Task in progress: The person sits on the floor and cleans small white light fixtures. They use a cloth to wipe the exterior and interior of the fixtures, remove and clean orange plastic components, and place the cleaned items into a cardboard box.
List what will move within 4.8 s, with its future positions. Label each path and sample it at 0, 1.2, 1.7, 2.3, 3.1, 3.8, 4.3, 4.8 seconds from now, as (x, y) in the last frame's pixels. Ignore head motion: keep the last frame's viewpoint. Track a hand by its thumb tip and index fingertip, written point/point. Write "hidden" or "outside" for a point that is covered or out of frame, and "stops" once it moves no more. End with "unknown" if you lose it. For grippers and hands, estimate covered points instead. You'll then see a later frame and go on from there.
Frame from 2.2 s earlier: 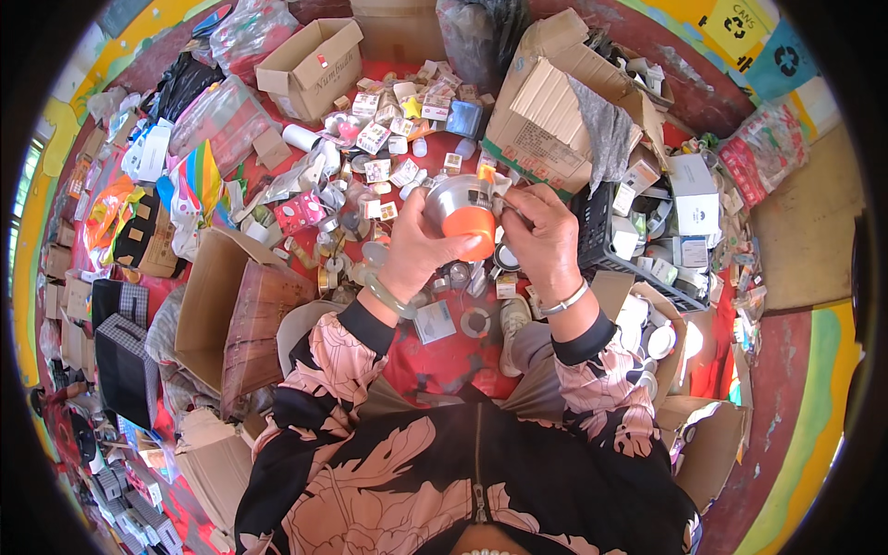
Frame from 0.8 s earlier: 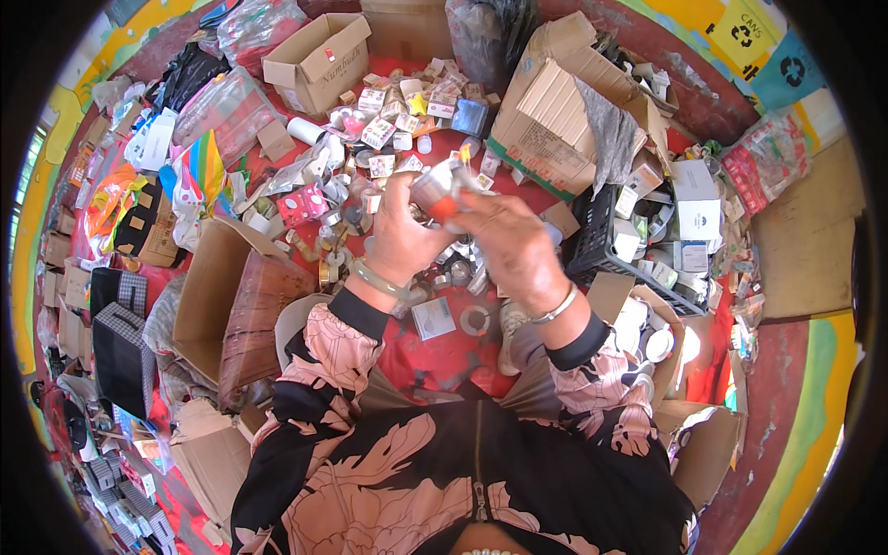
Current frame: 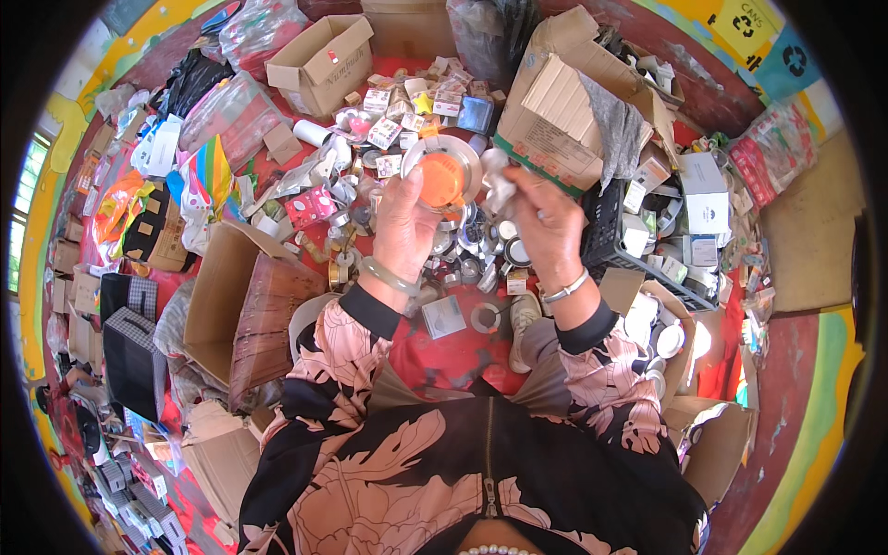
silver light fixture with orange cap: (441, 176) (475, 198) (455, 206) (490, 195) (449, 214) (440, 220) (457, 216) (459, 220)
grey-white wiping cloth: (497, 183) (494, 173) (519, 194) (443, 189) (481, 177) (444, 173) (470, 209) (464, 225)
left hand: (411, 173)/(434, 162) (430, 177)/(470, 170) (421, 185)/(454, 172) (465, 221)/(458, 196) (440, 196)/(452, 183) (442, 201)/(454, 187) (452, 211)/(451, 189) (425, 191)/(446, 187)
right hand: (516, 199)/(506, 176) (502, 193)/(503, 176) (543, 171)/(534, 152) (446, 237)/(447, 185) (479, 219)/(479, 174) (450, 234)/(446, 183) (496, 215)/(487, 194) (487, 228)/(478, 217)

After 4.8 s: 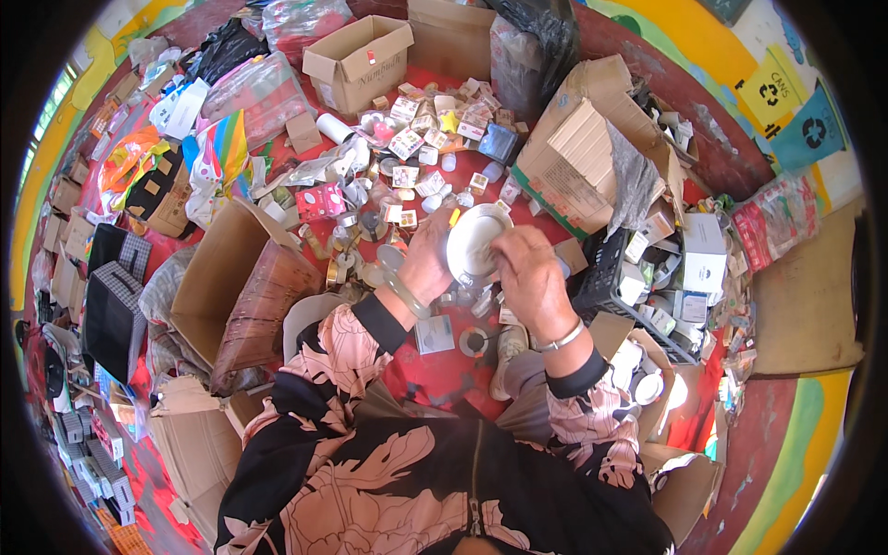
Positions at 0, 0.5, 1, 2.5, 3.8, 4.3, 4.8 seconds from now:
silver light fixture with orange cap: (477, 246) (489, 271) (483, 266) (483, 242) (464, 225) stops
grey-white wiping cloth: (484, 251) (495, 223) (506, 226) (466, 266) (456, 271) (544, 216) (449, 274)
left hand: (451, 211)/(471, 212) (482, 237)/(492, 227) (486, 238)/(485, 233) (478, 240)/(479, 223) (449, 207)/(449, 198) (469, 221)/(470, 212) (443, 206)/(456, 203)
right hand: (505, 258)/(500, 247) (513, 237)/(513, 223) (509, 247)/(504, 233) (501, 265)/(489, 257) (479, 278)/(469, 268) (551, 221)/(551, 211) (474, 276)/(464, 270)

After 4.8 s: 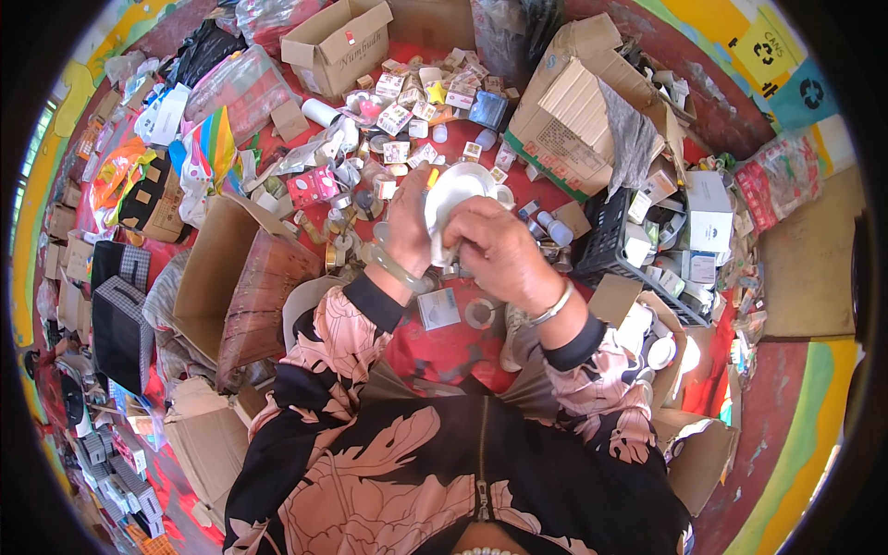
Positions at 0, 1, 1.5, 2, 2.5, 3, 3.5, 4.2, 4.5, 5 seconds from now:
silver light fixture with orange cap: (459, 198) (432, 182) (450, 155) (488, 170) (487, 173) (485, 168) (490, 167) (533, 181) (504, 171) (490, 194)
grey-white wiping cloth: (443, 244) (519, 230) (559, 171) (523, 163) (518, 174) (515, 172) (520, 177) (554, 230) (514, 223) (536, 184)
left hand: (431, 174)/(446, 170) (409, 165)/(430, 153) (417, 153)/(439, 146) (462, 176)/(474, 165) (494, 204)/(474, 163) (479, 185)/(471, 159) (487, 194)/(476, 159) (473, 191)/(490, 179) (472, 185)/(482, 180) (453, 170)/(470, 166)
right hand: (469, 244)/(457, 239) (545, 223)/(529, 218) (586, 175)/(582, 154) (514, 192)/(523, 168) (519, 182)/(523, 174) (514, 188)/(518, 176) (518, 191)/(524, 177) (574, 187)/(548, 174) (531, 196)/(515, 189) (528, 206)/(519, 193)

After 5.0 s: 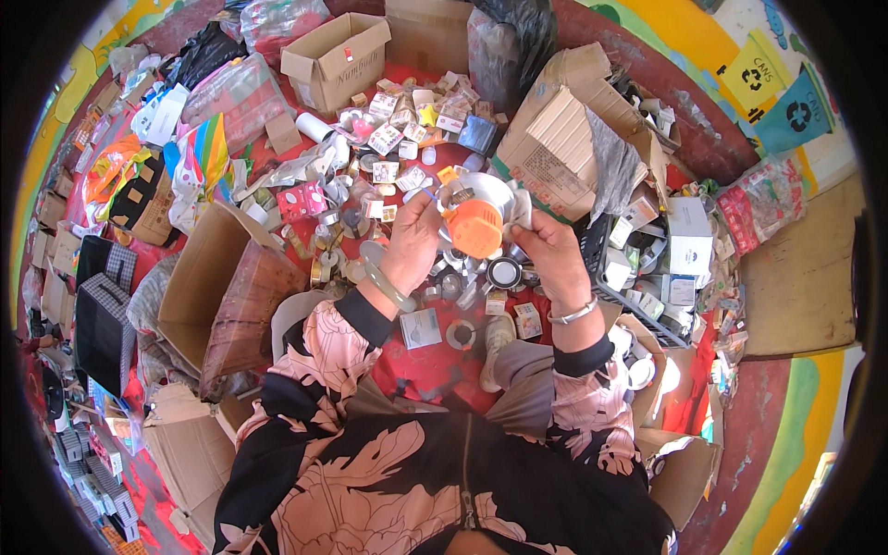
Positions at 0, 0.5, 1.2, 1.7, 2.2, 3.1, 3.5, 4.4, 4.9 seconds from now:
silver light fixture with orange cap: (476, 218) (492, 264) (483, 251) (465, 220) (463, 235) (468, 240) (482, 236) (475, 222) (461, 201)
grey-white wiping cloth: (520, 210) (515, 227) (519, 225) (475, 271) (472, 220) (483, 215) (526, 204) (562, 200) (530, 216)
left hand: (442, 193)/(458, 190) (477, 236)/(483, 237) (462, 220)/(472, 218) (438, 196)/(452, 193) (452, 207)/(465, 218) (451, 215)/(463, 221) (449, 209)/(453, 231) (443, 201)/(453, 209) (428, 202)/(438, 199)
right hand: (511, 230)/(503, 217) (515, 241)/(515, 243) (511, 233)/(515, 243) (500, 221)/(494, 228) (480, 227)/(473, 206) (488, 220)/(492, 198) (540, 200)/(534, 190) (583, 193)/(571, 180) (449, 262)/(433, 223)

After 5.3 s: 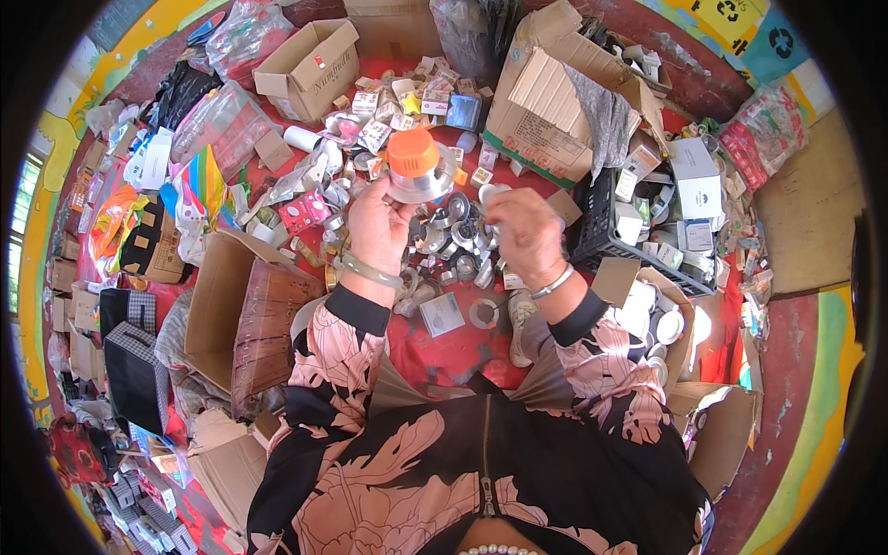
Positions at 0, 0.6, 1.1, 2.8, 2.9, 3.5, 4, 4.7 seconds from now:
silver light fixture with orange cap: (418, 165) (522, 260) (703, 390) (676, 322) (675, 322) (671, 319) hidden hidden
grey-white wiping cloth: (494, 203) (628, 353) (679, 428) hidden hidden hidden hidden hidden
left hand: (382, 175)/(392, 170) (498, 264)/(512, 246) (493, 274)/(509, 282) (422, 262)/(430, 266) (422, 262)/(430, 266) (426, 264)/(434, 267) (426, 266)/(433, 270) (422, 268)/(428, 272)
right hand: (503, 218)/(494, 212) (532, 305)/(527, 294) (701, 416)/(700, 412) (661, 338)/(663, 327) (662, 337)/(665, 328) (664, 326)/(662, 326) (655, 331)/(662, 332) (637, 317)/(657, 309)

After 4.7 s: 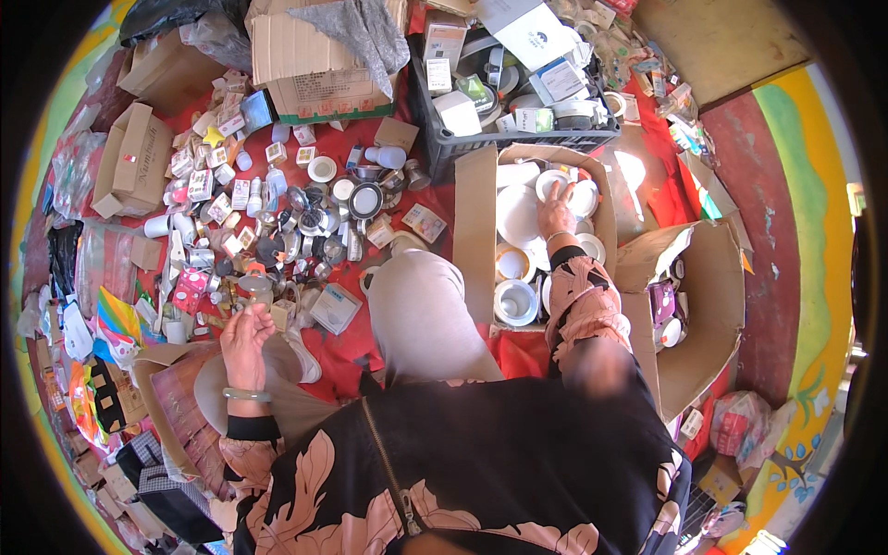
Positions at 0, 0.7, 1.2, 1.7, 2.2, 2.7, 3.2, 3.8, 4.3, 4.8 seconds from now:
grey-white wiping cloth: hidden hidden (311, 241) (389, 232) (330, 283) (305, 318) (332, 250) (274, 307) (248, 276) (205, 199)
silver light fixture with orange cap: hidden (257, 283) (257, 283) (257, 283) (257, 283) (269, 280) (249, 245) (222, 262) (203, 238) (225, 230)
left hand: (246, 310)/(258, 307) (243, 316)/(259, 311) (309, 325)/(306, 308) (343, 372)/(342, 368) (298, 301)/(297, 300) (259, 284)/(254, 276) (235, 262)/(233, 249) (209, 299)/(182, 286) (204, 271)/(190, 213) (246, 257)/(202, 214)
right hand: (537, 202)/(558, 182) (548, 195)/(556, 188) (266, 202)/(282, 202) (357, 197)/(359, 211) (295, 247)/(299, 263) (281, 282)/(289, 298) (316, 204)/(306, 212) (230, 245)/(223, 237) (206, 230)/(203, 199) (227, 210)/(203, 164)

